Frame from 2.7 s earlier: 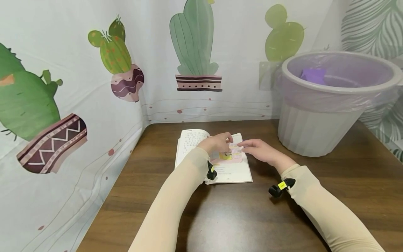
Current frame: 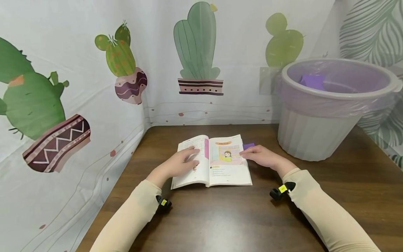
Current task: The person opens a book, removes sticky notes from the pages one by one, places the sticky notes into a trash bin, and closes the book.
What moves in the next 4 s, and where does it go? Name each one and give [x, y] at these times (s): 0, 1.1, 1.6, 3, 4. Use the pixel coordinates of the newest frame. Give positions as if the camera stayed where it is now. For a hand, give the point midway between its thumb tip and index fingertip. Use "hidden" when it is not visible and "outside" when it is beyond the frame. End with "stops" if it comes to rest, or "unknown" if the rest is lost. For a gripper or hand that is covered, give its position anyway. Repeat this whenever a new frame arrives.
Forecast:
left hand: [195, 155] [197, 158] [197, 157] [193, 156] [180, 146]
right hand: [236, 155] [240, 152] [240, 145] [192, 135] [177, 145]

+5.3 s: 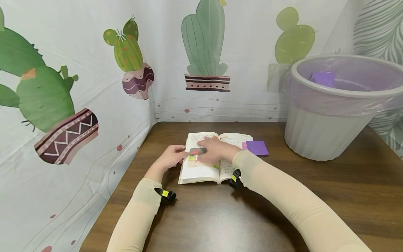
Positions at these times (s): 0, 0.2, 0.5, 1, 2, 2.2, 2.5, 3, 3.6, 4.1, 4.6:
left hand: [185, 151] [186, 153] [186, 155] [187, 155] [208, 151] [214, 149] [221, 146] [230, 142] [240, 141] stops
right hand: [193, 150] [194, 151] [195, 152] [197, 152] [217, 152] [226, 149] [237, 144] [250, 141] [255, 140] [258, 139] [260, 140]

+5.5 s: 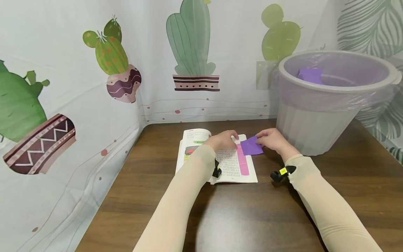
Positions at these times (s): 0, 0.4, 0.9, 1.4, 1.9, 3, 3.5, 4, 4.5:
purple sticky note: [251, 146] [252, 146] [253, 147] [253, 149] [253, 149] [250, 149] [248, 147] [245, 137] [261, 101]
right hand: [251, 139] [251, 140] [250, 141] [249, 142] [248, 142] [245, 142] [243, 139] [240, 128] [251, 91]

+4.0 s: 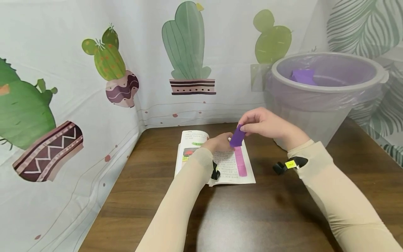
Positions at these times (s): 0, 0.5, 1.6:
purple sticky note: [238, 137] [250, 101] hidden
right hand: [236, 129] [244, 93] unknown

